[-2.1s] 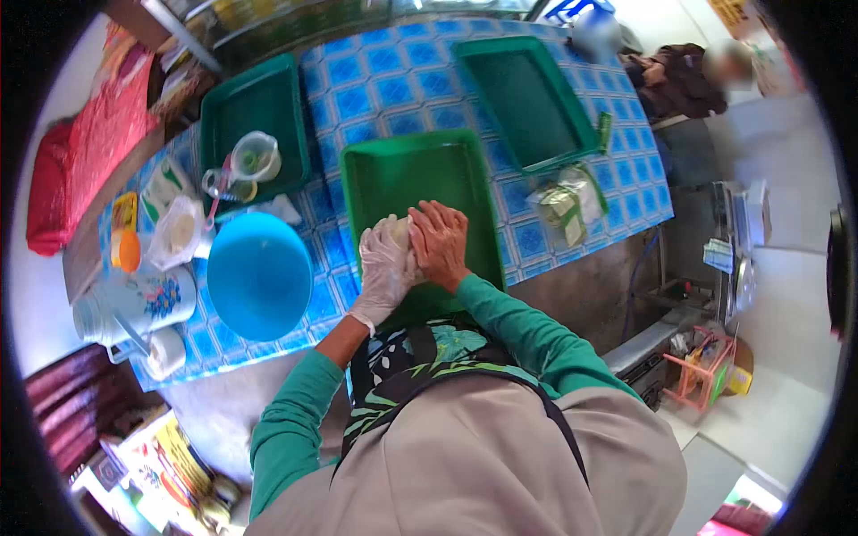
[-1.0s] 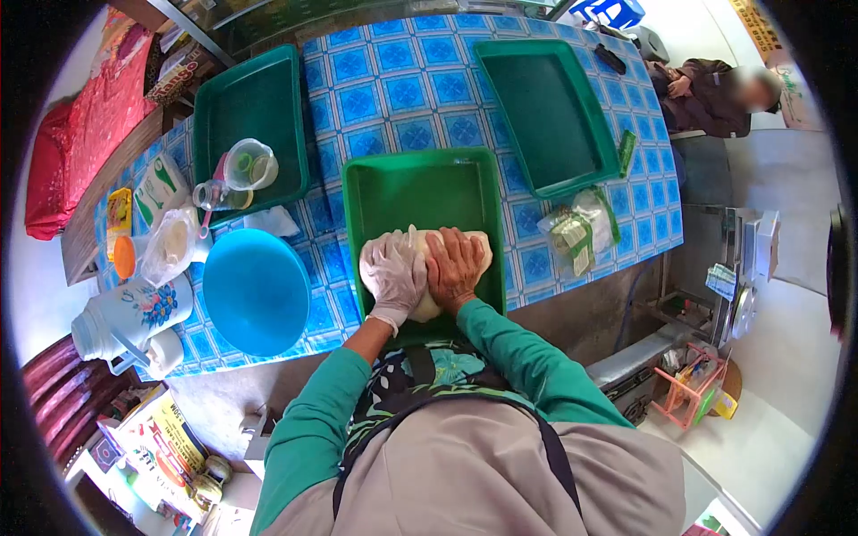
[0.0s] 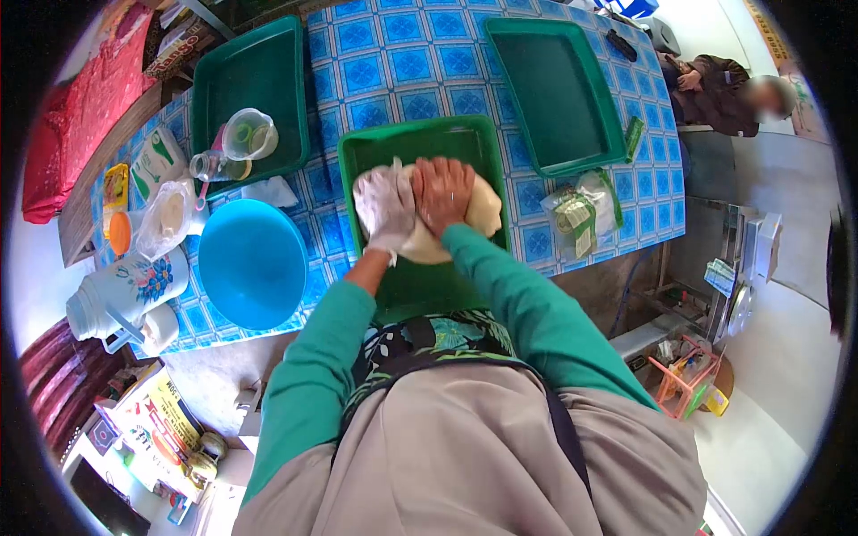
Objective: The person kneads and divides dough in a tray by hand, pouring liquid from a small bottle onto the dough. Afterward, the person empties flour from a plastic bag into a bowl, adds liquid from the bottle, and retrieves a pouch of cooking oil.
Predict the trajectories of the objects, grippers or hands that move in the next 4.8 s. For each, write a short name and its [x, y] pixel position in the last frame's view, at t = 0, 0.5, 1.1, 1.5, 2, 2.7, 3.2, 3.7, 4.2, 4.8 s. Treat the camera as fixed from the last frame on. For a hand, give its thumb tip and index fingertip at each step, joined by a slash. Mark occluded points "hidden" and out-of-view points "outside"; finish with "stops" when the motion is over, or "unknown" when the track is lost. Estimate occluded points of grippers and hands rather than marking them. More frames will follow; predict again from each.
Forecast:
pale dough lump: [429, 212] [433, 240] [424, 196] [429, 204] [431, 243] [428, 232] [417, 236] [415, 248] [429, 214] [429, 256]
left hand: [405, 179]/[398, 159] [423, 231]/[415, 207] [407, 181]/[390, 155] [419, 198]/[396, 200] [423, 213]/[424, 187] [377, 169]/[385, 163] [409, 197]/[402, 180] [394, 198]/[392, 205] [416, 178]/[403, 163] [424, 231]/[414, 204]
right hand: [415, 174]/[422, 166] [422, 229]/[427, 216] [432, 179]/[436, 146] [449, 186]/[467, 161] [428, 209]/[433, 195] [396, 204]/[403, 196] [418, 204]/[421, 186] [427, 235]/[433, 226] [424, 176]/[428, 168] [425, 233]/[427, 210]

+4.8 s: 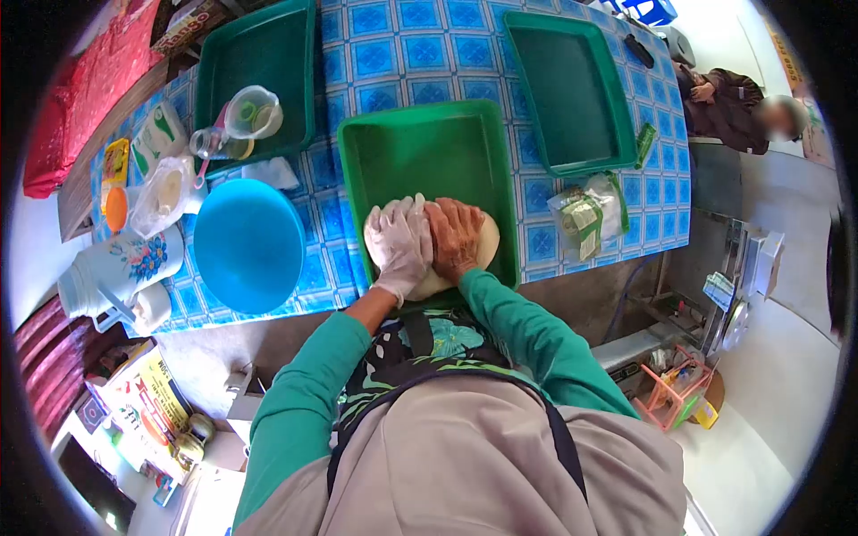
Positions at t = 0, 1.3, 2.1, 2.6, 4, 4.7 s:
pale dough lump: [432, 248] [438, 216] [427, 199] [424, 210] [401, 190] [389, 171]
left hand: [428, 222]/[419, 194] [437, 261]/[417, 169] [412, 170]/[408, 159] [419, 227]/[409, 157] [387, 175]/[391, 164] [366, 160]/[362, 143]
right hand: [429, 224]/[432, 201] [446, 236]/[433, 176] [457, 238]/[453, 226] [447, 221]/[472, 181] [422, 211]/[441, 175] [474, 279]/[478, 253]

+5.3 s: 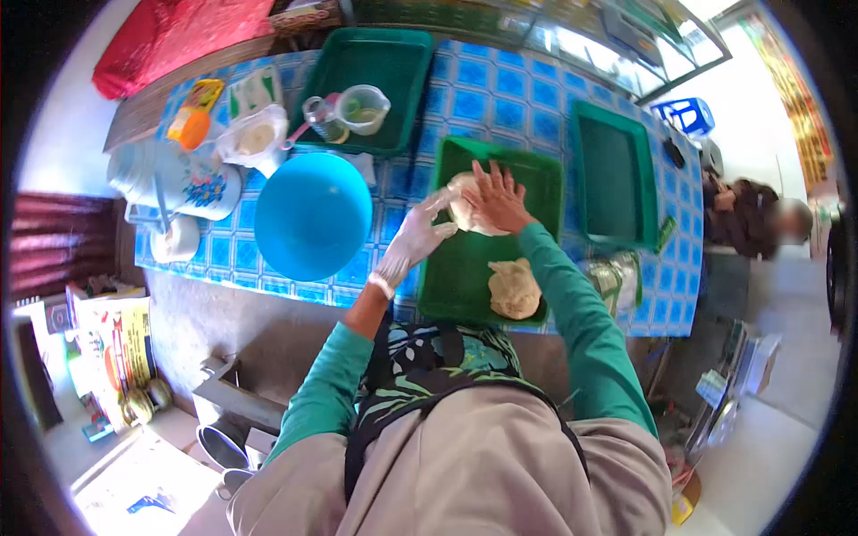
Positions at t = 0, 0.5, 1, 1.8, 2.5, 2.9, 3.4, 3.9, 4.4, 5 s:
pale dough lump: [476, 204] [464, 205] [480, 215] [488, 221] [480, 228] [477, 227] [485, 202] [482, 213] [487, 197] [487, 197]
pale dough lump: [513, 288] [513, 288] [513, 288] [513, 288] [513, 288] [513, 288] [513, 288] [513, 288] [508, 276] [486, 267]
left hand: [455, 230]/[450, 196] [313, 164]/[305, 153] [455, 205]/[451, 191] [493, 186]/[486, 184] [476, 196]/[471, 191] [475, 198]/[469, 199] [482, 154]/[469, 176] [481, 179]/[471, 184] [473, 216]/[466, 223] [495, 238]/[485, 239]
right hand: [464, 195]/[476, 163] [477, 157]/[476, 132] [461, 199]/[461, 172] [494, 178]/[504, 181] [475, 191]/[481, 189] [481, 203]/[488, 204] [482, 173]/[488, 179] [484, 178]/[487, 170] [507, 271]/[518, 252] [510, 239]/[513, 246]

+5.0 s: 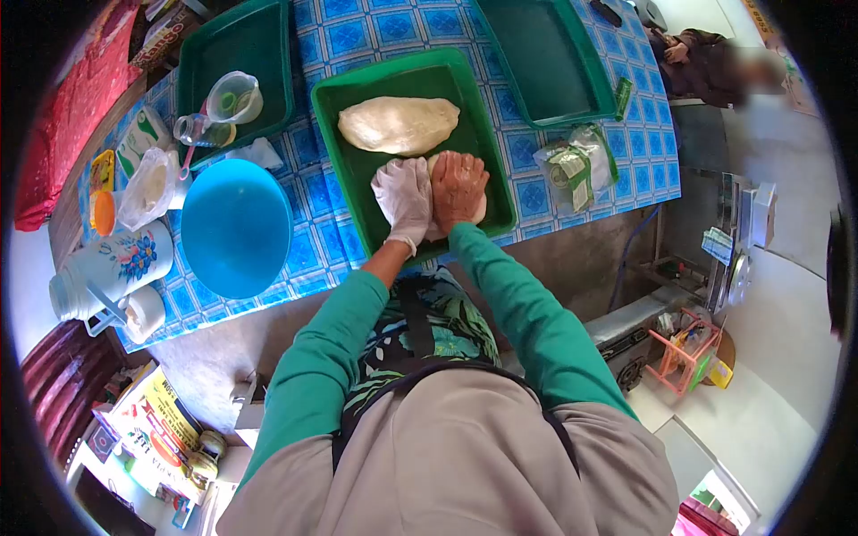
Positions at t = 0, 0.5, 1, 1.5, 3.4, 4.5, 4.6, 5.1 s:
pale dough lump: [430, 196] [425, 225] [410, 196] [414, 218] [411, 234] [409, 216] [409, 204] [415, 201]
left hand: [424, 163]/[415, 168] [397, 159]/[399, 195] [401, 150]/[393, 156] [395, 184]/[388, 181] [395, 193]/[387, 193] [399, 179]/[391, 182] [398, 164]/[390, 171] [358, 188]/[359, 168]
right hand: [442, 157]/[450, 163] [452, 170]/[451, 194] [410, 142]/[417, 146] [400, 191]/[407, 187] [427, 189]/[431, 185] [408, 176]/[411, 166] [409, 159]/[414, 152] [367, 208]/[368, 187]

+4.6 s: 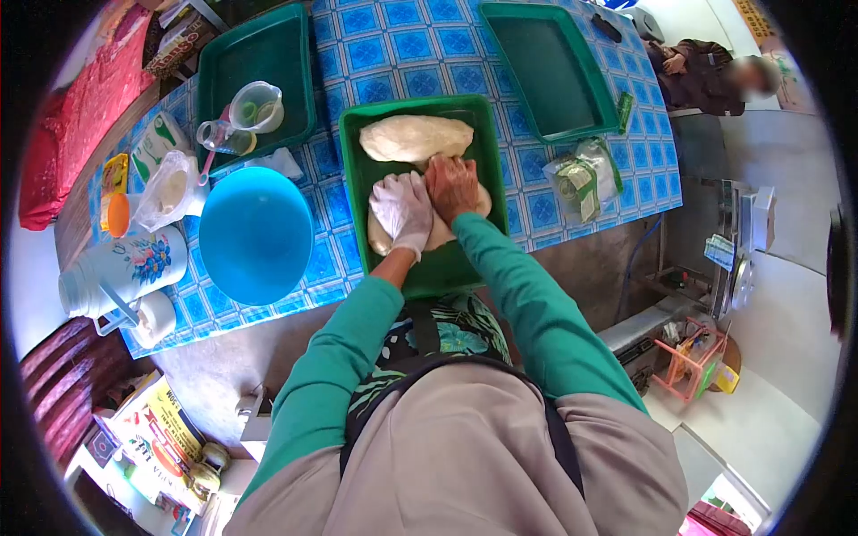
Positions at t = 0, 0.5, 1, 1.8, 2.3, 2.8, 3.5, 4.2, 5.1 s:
pale dough lump: [417, 138] [417, 138] [417, 138] [417, 138] [417, 138] [417, 138] [417, 138] [427, 186] [422, 156]
pale dough lump: [428, 214] [435, 212] [439, 222] [434, 209] [439, 248] [430, 211] [421, 218] [430, 238] [423, 225]
left hand: [417, 176]/[409, 183] [381, 198]/[381, 179] [389, 213]/[386, 204] [429, 190]/[418, 176] [412, 216]/[407, 211] [417, 165]/[406, 167] [397, 176]/[391, 185] [402, 152]/[400, 173] [407, 209]/[397, 204]
right hand: [427, 172]/[432, 165] [388, 218]/[389, 197] [443, 223]/[446, 217] [441, 176]/[447, 172] [453, 213]/[455, 205] [432, 165]/[438, 163] [411, 182]/[415, 176] [442, 152]/[448, 162] [448, 206]/[459, 202]

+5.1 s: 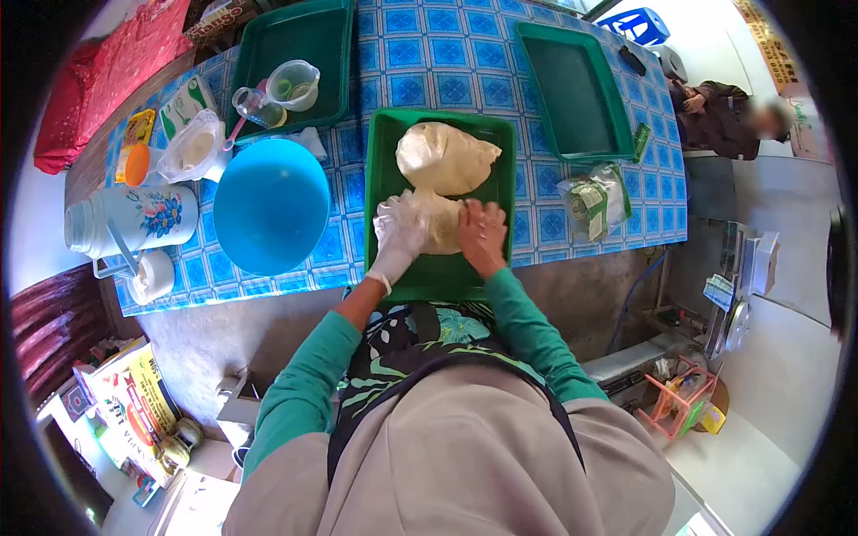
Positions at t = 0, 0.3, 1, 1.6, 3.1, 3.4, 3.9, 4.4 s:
small clear bottle: [259, 107] [259, 107] [259, 107] [259, 107] [402, 150] [402, 152] [401, 149] [381, 147]
left hand: [424, 204]/[415, 198] [446, 220]/[442, 233] [421, 188]/[409, 181] [288, 143]/[260, 141] [412, 165]/[421, 133] [415, 154]/[424, 136] [421, 157]/[434, 134] [409, 159]/[413, 118]
right hand: [463, 207]/[473, 205] [464, 206]/[463, 222] [449, 182]/[458, 183] [423, 205]/[436, 165] [458, 155]/[454, 151] [455, 163]/[452, 157] [455, 162]/[454, 160] [458, 160]/[447, 150]

